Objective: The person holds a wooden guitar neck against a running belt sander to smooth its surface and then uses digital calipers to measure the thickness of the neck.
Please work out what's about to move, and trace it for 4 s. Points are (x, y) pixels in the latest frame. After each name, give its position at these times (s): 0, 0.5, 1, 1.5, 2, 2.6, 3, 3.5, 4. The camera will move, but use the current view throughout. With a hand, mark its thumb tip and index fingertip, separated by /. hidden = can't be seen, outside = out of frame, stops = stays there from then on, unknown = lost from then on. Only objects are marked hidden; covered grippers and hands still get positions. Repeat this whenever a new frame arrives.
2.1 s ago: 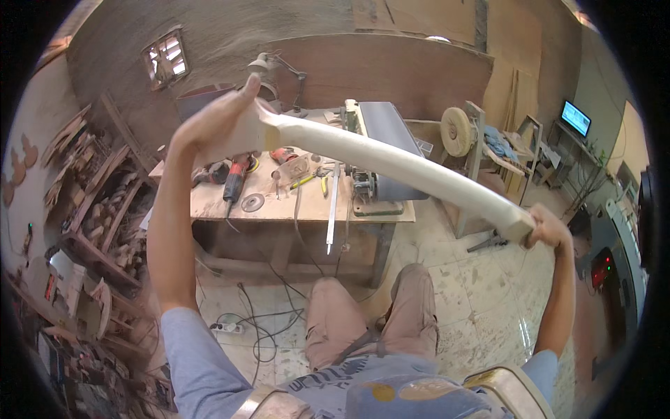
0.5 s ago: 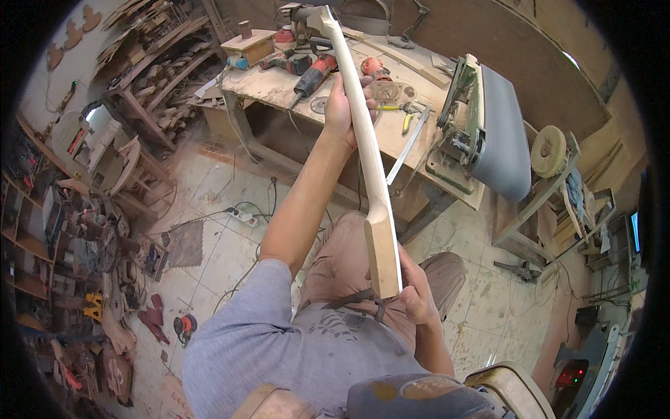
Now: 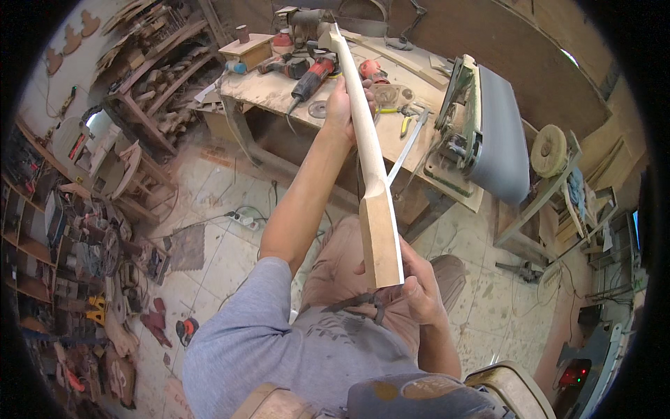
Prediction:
wooden guitar neck: (361, 115) (369, 109) (378, 100) (382, 91) (388, 61) (501, 134) (479, 131) (483, 128) (478, 125)
left hand: (337, 72)/(367, 82) (349, 70)/(376, 79) (369, 66)/(376, 66) (364, 55)/(378, 64) (391, 71)/(388, 79) (449, 134)/(442, 102) (435, 115)/(439, 95) (428, 107)/(428, 84) (419, 103)/(423, 82)
right hand: (412, 283)/(381, 226) (417, 289)/(380, 220) (443, 292)/(389, 214) (434, 281)/(400, 213) (485, 244)/(480, 211) (566, 186)/(570, 142) (538, 198)/(541, 181) (538, 189)/(546, 172) (541, 177)/(549, 162)

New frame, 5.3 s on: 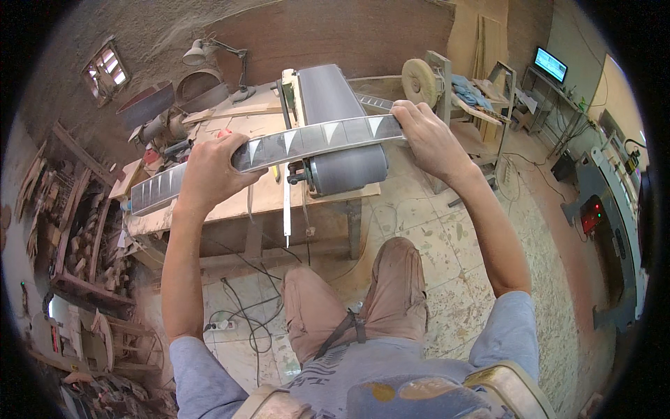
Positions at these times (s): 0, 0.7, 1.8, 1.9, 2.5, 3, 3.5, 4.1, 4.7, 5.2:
wooden guitar neck: (312, 139) (309, 139) (306, 140) (306, 140) (312, 141) (310, 140) (309, 143) (313, 140) (332, 133) (342, 134)
left hand: (261, 171)/(246, 142) (252, 167)/(240, 146) (248, 164)/(238, 145) (247, 167)/(239, 147) (254, 158)/(240, 143) (251, 163)/(241, 142) (253, 180)/(244, 150) (255, 171)/(246, 142) (235, 139)/(221, 161) (242, 135)/(225, 150)
right hand: (411, 132)/(397, 114) (403, 127)/(397, 109) (403, 126)/(395, 109) (402, 128)/(395, 113) (408, 123)/(400, 103) (408, 125)/(398, 105) (416, 145)/(395, 123) (409, 126)/(401, 109) (446, 128)/(432, 105) (456, 119)/(449, 100)

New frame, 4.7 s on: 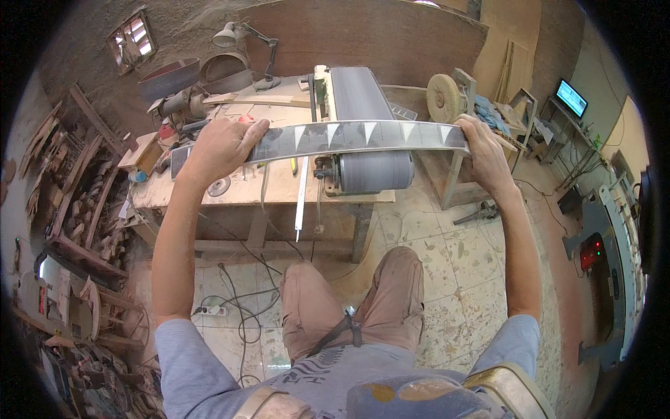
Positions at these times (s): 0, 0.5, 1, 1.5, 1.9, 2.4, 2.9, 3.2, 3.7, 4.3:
wooden guitar neck: (361, 134) (371, 137) (369, 137) (369, 137) (364, 135) (357, 141) (348, 138) (350, 144) (344, 137) (352, 135)
left hand: (264, 124)/(245, 144) (272, 122)/(252, 134) (268, 124)/(248, 138) (276, 127)/(253, 144) (266, 122)/(249, 137) (252, 129)/(232, 143) (254, 129)/(228, 154) (258, 133)/(230, 170) (246, 126)/(228, 143) (230, 131)/(213, 149)
right hand: (469, 147)/(459, 123) (480, 139)/(477, 121) (478, 144)/(475, 121) (479, 153)/(467, 128) (470, 144)/(467, 123) (469, 141)/(469, 122) (468, 154)/(453, 127) (473, 165)/(454, 136) (461, 151)/(454, 119) (449, 150)/(438, 121)

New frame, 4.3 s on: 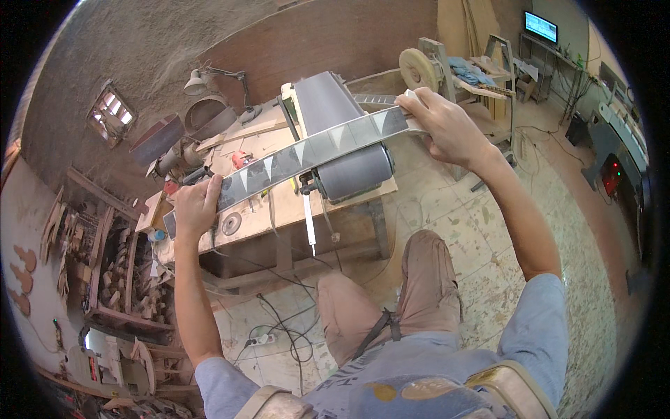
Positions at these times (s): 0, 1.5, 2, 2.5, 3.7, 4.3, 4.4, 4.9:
left hand: (219, 177)/(210, 196) (215, 185)/(203, 212) (212, 182)/(204, 199) (211, 184)/(203, 200) (207, 184)/(197, 198) (209, 183)/(201, 200) (211, 183)/(203, 201) (220, 183)/(206, 212)
right hand: (427, 124)/(404, 101) (426, 137)/(396, 113) (414, 123)/(395, 102) (411, 124)/(391, 103) (407, 121)/(391, 99) (421, 129)/(390, 102) (424, 132)/(391, 105) (436, 142)/(403, 115)

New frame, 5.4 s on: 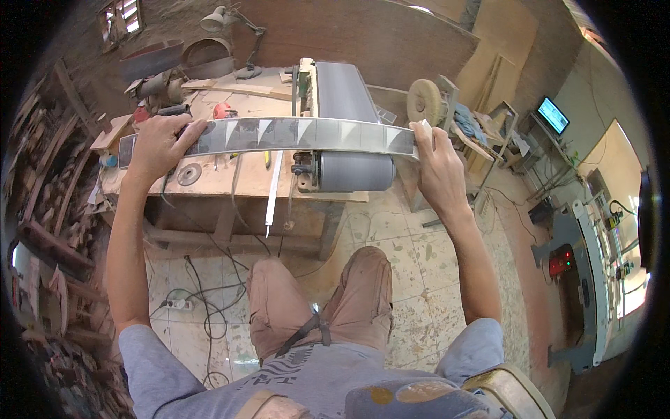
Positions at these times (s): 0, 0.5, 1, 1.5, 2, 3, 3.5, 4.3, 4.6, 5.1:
wooden guitar neck: (330, 134) (325, 133) (333, 131) (355, 131) (402, 136) (414, 139) (412, 138) (411, 139) (406, 138) (414, 139)
left hand: (200, 121)/(184, 134) (199, 121)/(179, 134) (185, 116)/(172, 129) (231, 107)/(218, 122) (297, 106)/(278, 117) (309, 101)/(283, 116) (298, 104)/(276, 118) (295, 115)/(284, 113) (291, 121)/(287, 110) (310, 104)/(281, 117)
right hand: (426, 152)/(416, 124) (421, 147)/(414, 121) (430, 160)/(417, 128) (476, 162)/(471, 133) (498, 169)/(496, 142) (502, 166)/(509, 144) (498, 159)/(500, 139) (498, 166)/(499, 144) (499, 165)/(497, 142) (498, 159)/(505, 137)

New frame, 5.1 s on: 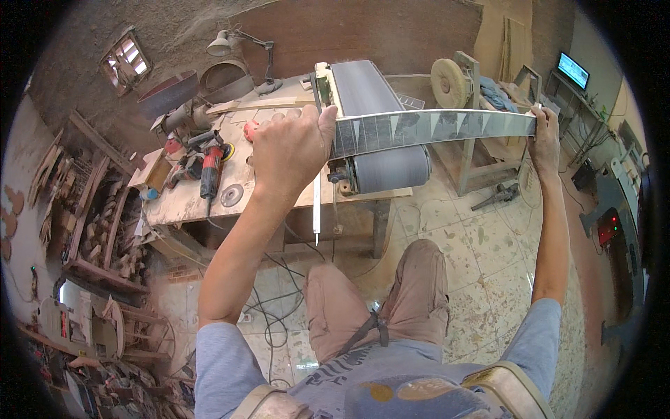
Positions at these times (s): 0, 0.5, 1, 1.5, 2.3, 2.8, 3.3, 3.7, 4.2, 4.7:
wooden guitar neck: (445, 125) (440, 126) (437, 126) (438, 132) (444, 130) (444, 128) (437, 127) (437, 125) (430, 128) (410, 130)
left hand: (333, 111)/(308, 128) (323, 116)/(305, 127) (317, 121)/(304, 126) (309, 116)/(289, 126) (327, 117)/(307, 130) (327, 115)/(306, 127) (322, 129)/(318, 125) (318, 131)/(315, 120) (306, 125)/(296, 126) (269, 124)/(258, 137)
right hand: (532, 129)/(534, 106) (538, 136)/(537, 111) (537, 141)/(532, 115) (537, 143)/(546, 119) (543, 145)/(542, 118) (541, 139)/(544, 115) (540, 143)/(531, 117) (538, 135)/(529, 113) (535, 141)/(529, 114) (524, 140)/(521, 113)

